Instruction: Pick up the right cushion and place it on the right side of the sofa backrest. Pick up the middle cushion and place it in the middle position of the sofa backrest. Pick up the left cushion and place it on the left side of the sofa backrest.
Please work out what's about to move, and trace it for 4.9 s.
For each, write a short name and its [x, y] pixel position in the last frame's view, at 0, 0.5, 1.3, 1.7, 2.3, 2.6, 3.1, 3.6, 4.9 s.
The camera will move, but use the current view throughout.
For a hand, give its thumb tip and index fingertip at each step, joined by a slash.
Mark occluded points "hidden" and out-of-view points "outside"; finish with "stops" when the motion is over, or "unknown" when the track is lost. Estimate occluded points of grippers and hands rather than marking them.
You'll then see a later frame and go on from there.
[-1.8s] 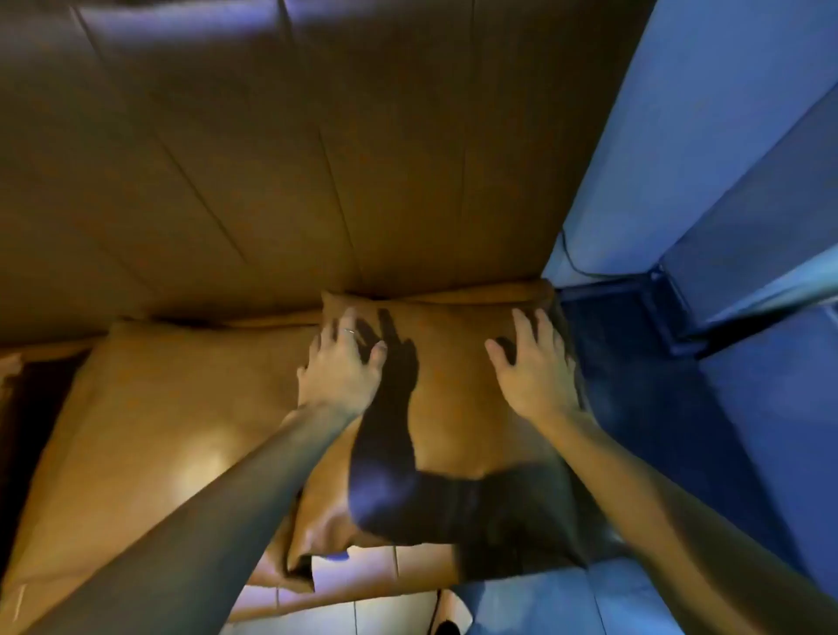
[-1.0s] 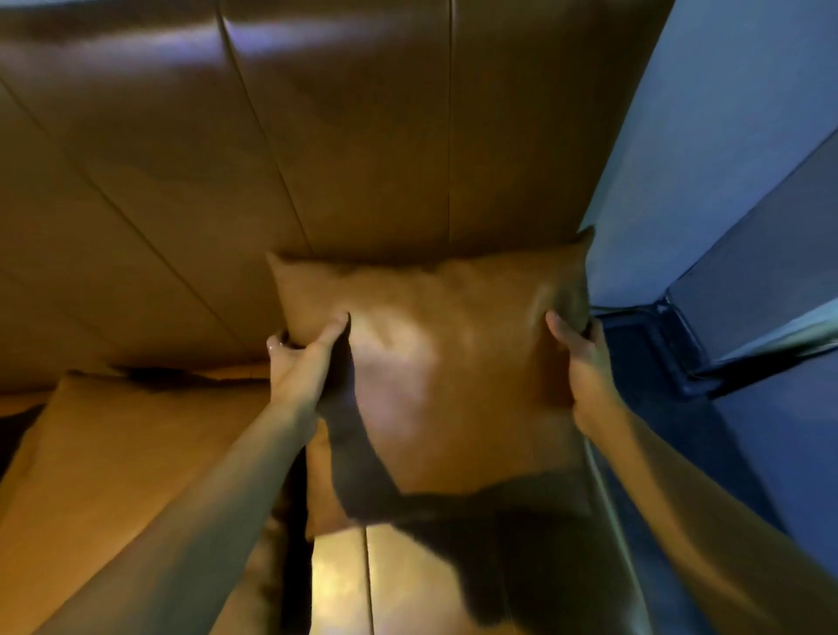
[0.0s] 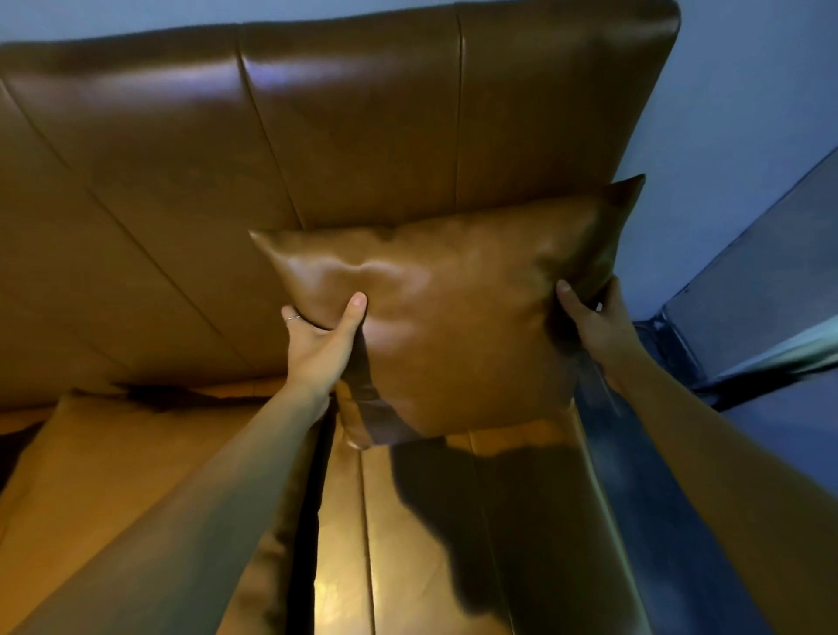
tan leather cushion: [138, 504] [138, 504] [128, 531] [62, 420] [55, 365] [70, 370] [98, 372] [115, 366] [115, 366]
left hand: [366, 292]/[300, 294] [244, 386]/[230, 376] [49, 431]/[60, 454] outside outside outside outside outside outside
right hand: [555, 280]/[582, 269] [435, 378]/[439, 374] [241, 424]/[301, 428] [182, 348]/[243, 326] [158, 319]/[221, 283] [154, 323]/[225, 285] [170, 319]/[241, 299] [23, 381]/[43, 390] outside

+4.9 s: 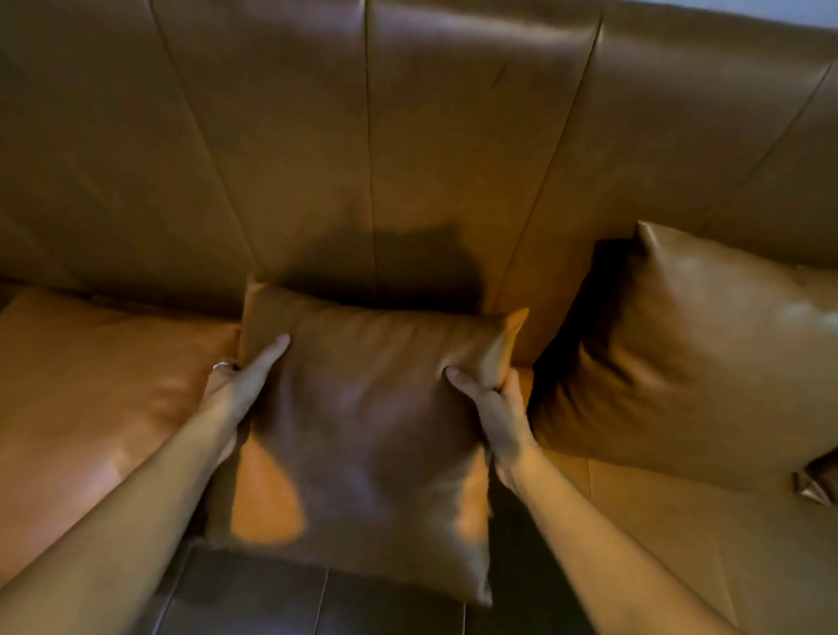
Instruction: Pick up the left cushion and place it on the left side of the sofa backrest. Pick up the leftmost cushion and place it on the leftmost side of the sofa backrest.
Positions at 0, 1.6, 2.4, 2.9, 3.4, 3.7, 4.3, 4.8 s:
tan leather cushion: [364, 432] [390, 320] [427, 316] stops
tan leather cushion: [92, 406] [92, 406] [92, 406] [85, 446] [84, 373] [75, 255] [97, 268] [119, 260]
left hand: [292, 326]/[272, 347] [320, 255]/[270, 266] unknown
right hand: [451, 368]/[483, 356] [476, 291]/[531, 282] [126, 366]/[158, 285] [117, 361]/[226, 357] [92, 314]/[201, 288] [95, 264]/[188, 229] [97, 263]/[199, 227] [93, 304]/[152, 316]

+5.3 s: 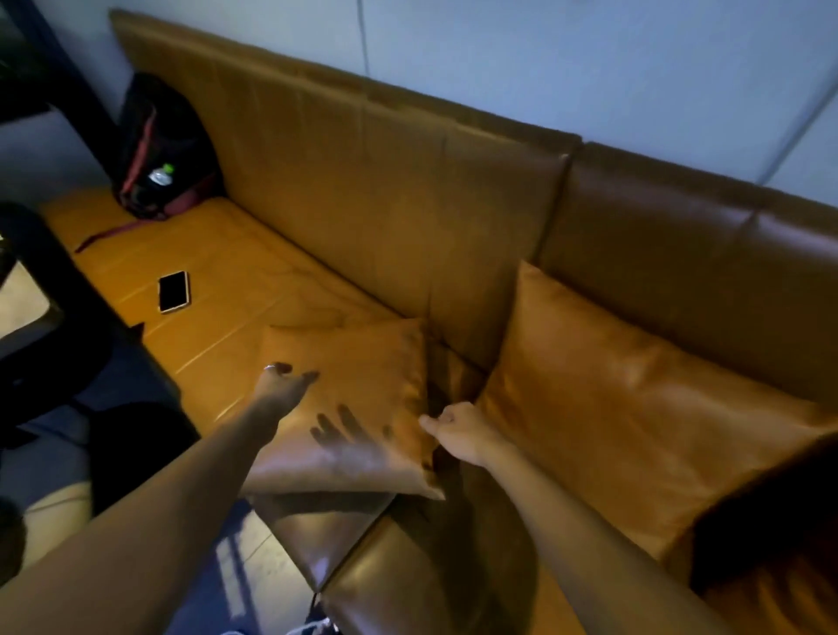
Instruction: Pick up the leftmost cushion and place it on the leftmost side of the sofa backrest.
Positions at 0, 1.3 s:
tan leather cushion: [347, 406] [362, 278]
left hand: [317, 371]/[293, 371] [295, 210]/[285, 235]
right hand: [421, 415]/[432, 437] [401, 295]/[454, 279]

